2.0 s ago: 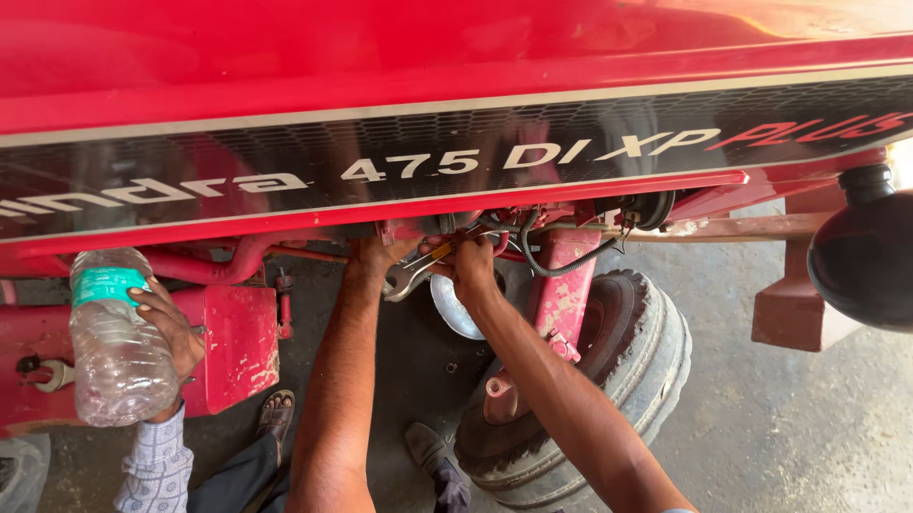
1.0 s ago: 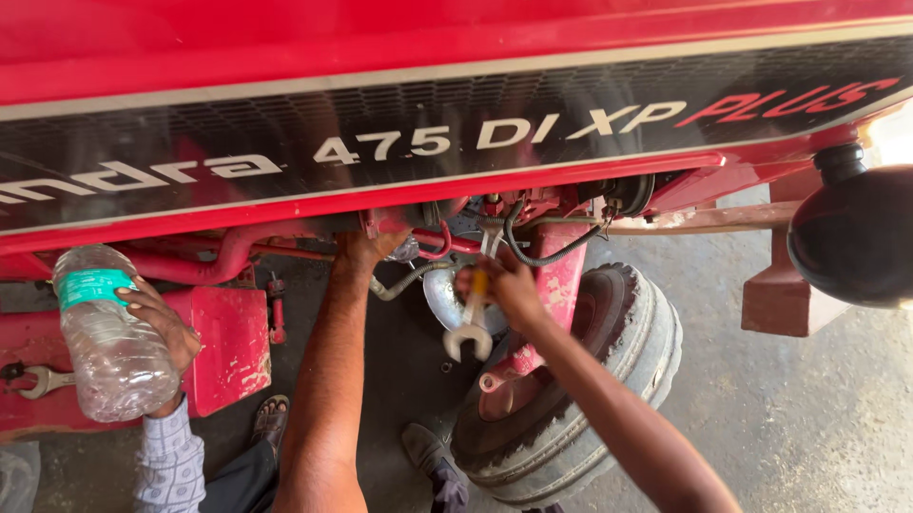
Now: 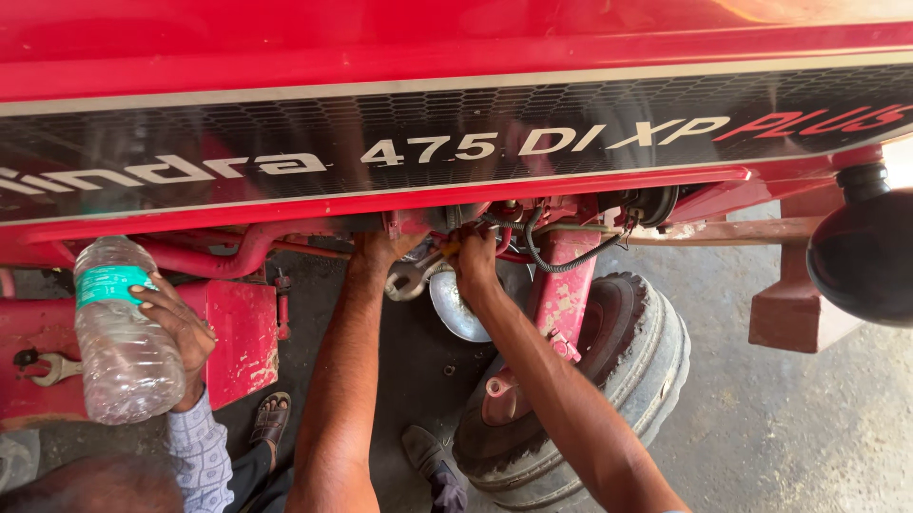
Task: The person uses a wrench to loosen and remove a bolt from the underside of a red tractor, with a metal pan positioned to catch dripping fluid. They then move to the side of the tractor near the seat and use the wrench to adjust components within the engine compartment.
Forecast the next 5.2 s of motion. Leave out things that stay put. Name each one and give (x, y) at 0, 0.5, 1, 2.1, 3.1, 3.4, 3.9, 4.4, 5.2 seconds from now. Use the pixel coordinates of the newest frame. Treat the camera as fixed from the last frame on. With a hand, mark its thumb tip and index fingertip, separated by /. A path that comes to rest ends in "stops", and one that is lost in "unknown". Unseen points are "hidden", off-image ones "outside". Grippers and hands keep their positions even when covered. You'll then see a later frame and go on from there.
large steel open-end wrench with yellow band: (444, 254) (494, 271) (523, 283) (542, 322) (460, 272) (470, 269) (480, 272) (501, 276) (498, 313)
blue-grey cloth rag: (415, 249) (421, 250) (431, 259) (439, 262) (425, 260) stops
left hand: (437, 226)/(411, 194) (441, 212)/(425, 198) (437, 210)/(412, 190) (452, 212)/(433, 182) (439, 212)/(403, 181) (438, 210)/(414, 187) (443, 208)/(416, 183) (438, 208)/(416, 183) (442, 206)/(408, 183)
right hand: (468, 231)/(467, 225) (486, 269)/(480, 279) (507, 279)/(516, 301) (533, 307)/(524, 311) (467, 244)/(461, 260) (448, 262)/(459, 289) (450, 270)/(466, 291) (481, 279)/(499, 299) (488, 295)/(480, 308)

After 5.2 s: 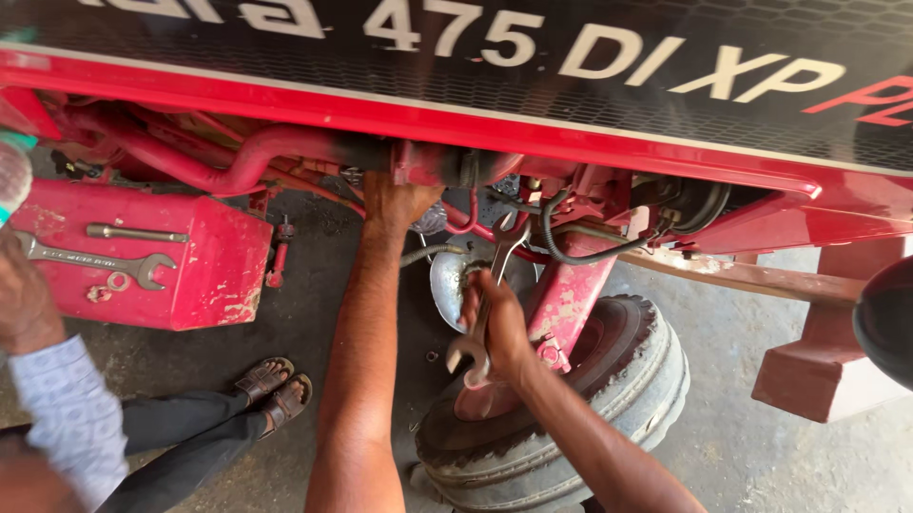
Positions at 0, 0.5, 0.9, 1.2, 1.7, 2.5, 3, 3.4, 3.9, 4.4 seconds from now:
large steel open-end wrench with yellow band: (491, 292) (456, 243) (460, 232) (459, 235) (456, 239) (469, 235) (470, 227) (473, 223) (459, 236) (462, 236)
blue-grey cloth rag: (429, 219) (426, 214) (429, 214) (428, 216) (423, 216) (431, 260) (431, 250) (431, 247) (430, 263) hidden
left hand: (455, 162)/(424, 128) (449, 163)/(424, 135) (447, 159)/(427, 148) (447, 167)/(424, 151) (421, 198)/(414, 182) (443, 275)/(421, 250) (438, 264)/(425, 238) (436, 262)/(427, 231) (434, 219)/(426, 234) (439, 239)/(428, 205)
right hand: (484, 270)/(472, 282) (466, 217)/(455, 219) (468, 208)/(458, 211) (467, 210)/(461, 211) (457, 221)/(446, 224) (470, 225)/(464, 226) (471, 216)/(466, 219) (472, 216)/(466, 218) (433, 251)/(403, 244) (446, 239)/(420, 223)

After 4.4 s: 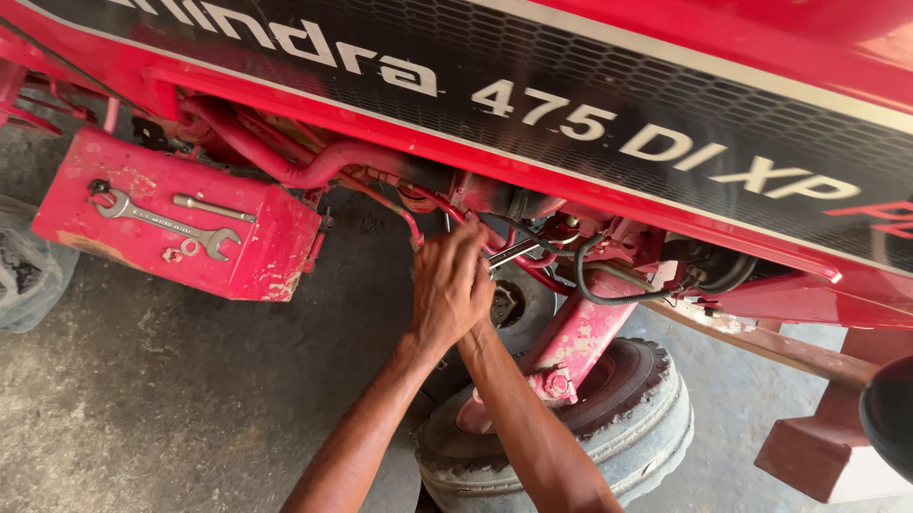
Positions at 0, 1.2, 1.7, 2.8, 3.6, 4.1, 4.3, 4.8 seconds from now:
large steel open-end wrench with yellow band: (501, 259) (504, 266) (506, 263) (508, 268) (514, 274) (521, 276) (525, 276) (499, 292)
blue-grey cloth rag: hidden (474, 287) (471, 285) (477, 292) (482, 307) (488, 315) (488, 314) (462, 343)
left hand: (483, 259)/(479, 228) (463, 239)/(459, 218) (450, 198)/(433, 200) (442, 201)/(413, 197) (439, 203)/(406, 195) (441, 197)/(410, 191) (439, 197)/(410, 194) (471, 323)/(465, 303)
right hand: (484, 258)/(463, 241) (480, 264)/(453, 250) (480, 267)/(466, 270) (484, 274)/(462, 275) (483, 281)/(470, 282) (490, 283)/(474, 286) (504, 279)/(491, 285) (482, 292)/(465, 303)

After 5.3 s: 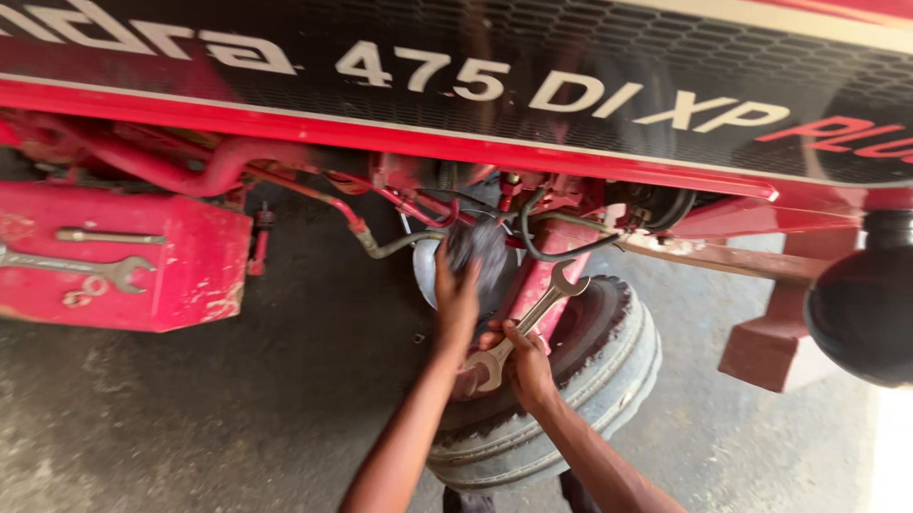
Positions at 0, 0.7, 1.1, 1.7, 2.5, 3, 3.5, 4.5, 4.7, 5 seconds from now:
large steel open-end wrench with yellow band: (525, 325) (566, 337) (571, 334) (556, 337) (564, 332) (559, 321) (485, 339) (451, 367) (449, 365) (463, 348)
blue-grey cloth rag: (478, 254) (499, 222) (513, 179) (513, 183) (499, 182) (482, 282) (483, 325) (459, 359) (459, 364) (493, 322)
left hand: (473, 261)/(445, 236) (503, 224)/(492, 212) (531, 189)/(509, 175) (519, 203)/(508, 190) (517, 185)/(510, 178) (509, 290)/(480, 263) (470, 293)/(486, 314) (449, 319)/(462, 346) (437, 323)/(459, 342) (447, 317)/(453, 286)
right hand: (511, 323)/(494, 326) (551, 338)/(533, 344) (556, 336)/(536, 344) (542, 336)/(523, 342) (550, 333)/(533, 339) (540, 329)/(528, 332) (524, 264)/(525, 254) (462, 291)/(449, 272) (460, 304)/(449, 287) (504, 295)/(490, 295)

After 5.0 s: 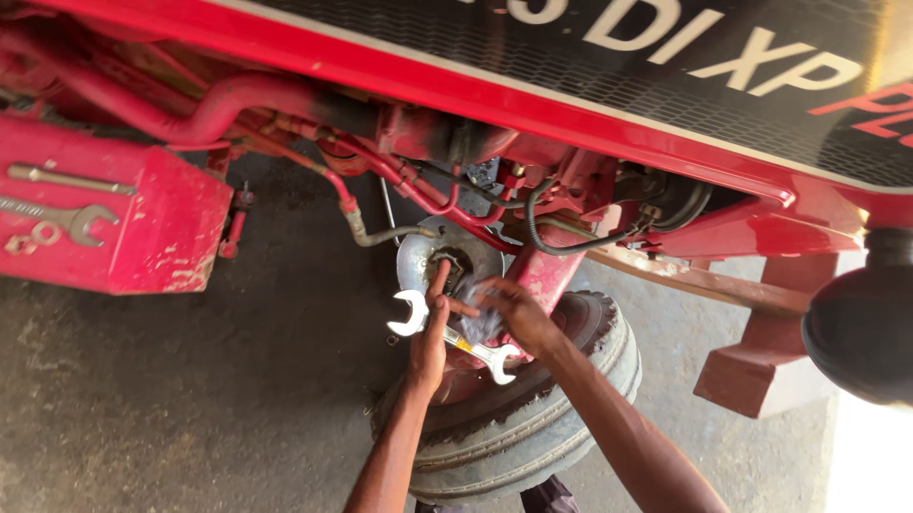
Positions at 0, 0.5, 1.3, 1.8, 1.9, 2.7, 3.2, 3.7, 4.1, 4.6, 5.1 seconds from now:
large steel open-end wrench with yellow band: (451, 336) (445, 327) (461, 331) (449, 355) (451, 360) (416, 351) (441, 357) (460, 364) (460, 370) (459, 347) (431, 350)
blue-grey cloth rag: (481, 316) (540, 203) (498, 183) (484, 287) (502, 227) (464, 222) (457, 225) (473, 220) (486, 332) (491, 368) (522, 372)
left hand: (437, 301)/(445, 272) (436, 293)/(459, 314) (459, 293)/(479, 312) (449, 308)/(462, 291) (449, 310)/(463, 295) (409, 305)/(426, 297) (436, 308)/(452, 299) (454, 313)/(466, 296) (448, 312)/(471, 306) (440, 290)/(471, 277) (406, 284)/(443, 280)
right hand: (494, 289)/(479, 289) (518, 207)/(529, 214) (508, 179)/(511, 196) (506, 263)/(503, 262) (515, 226)/(519, 217) (464, 232)/(470, 206) (474, 255)/(466, 222) (488, 227)/(483, 203) (482, 361)/(481, 355) (504, 314)/(491, 319) (509, 365)/(500, 354)

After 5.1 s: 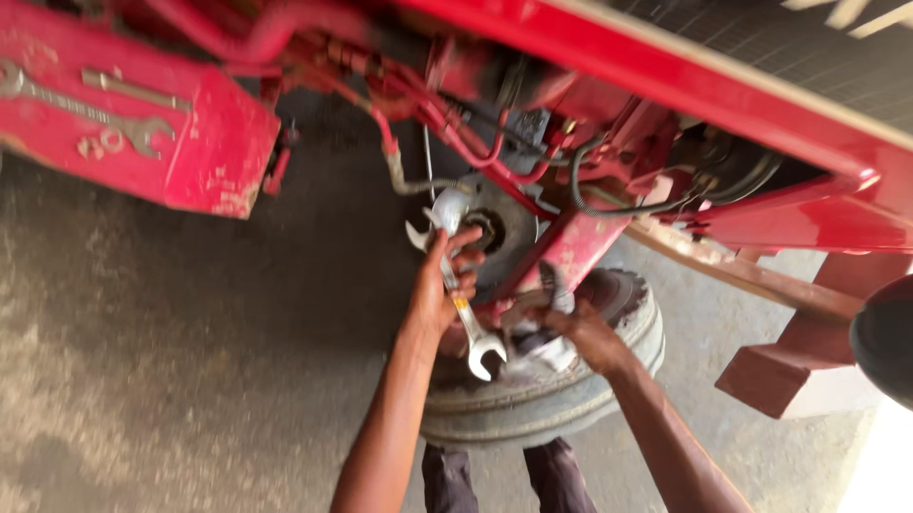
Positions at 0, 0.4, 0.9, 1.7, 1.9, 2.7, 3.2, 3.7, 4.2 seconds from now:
large steel open-end wrench with yellow band: (456, 295) (483, 270) (507, 171) (521, 172) (522, 173) (511, 185) (509, 187) (510, 178) (514, 173)
blue-grey cloth rag: (542, 331) (487, 295) (405, 194) (475, 195) (482, 202) (418, 236) (411, 195) (408, 201) (417, 210)
left hand: (439, 228)/(476, 230) (495, 224)/(497, 230) (508, 182)/(499, 172) (471, 166)/(470, 156) (470, 173)/(474, 165) (394, 242)/(423, 219) (391, 195)/(421, 184) (394, 205)/(424, 188) (402, 257)/(424, 214)
right hand: (531, 321)/(523, 311) (473, 314)/(470, 297) (464, 197)/(454, 184) (489, 180)/(475, 176) (493, 182)/(477, 180) (414, 228)/(443, 219) (416, 209)/(431, 198) (422, 217)/(432, 201) (438, 219)/(430, 205)

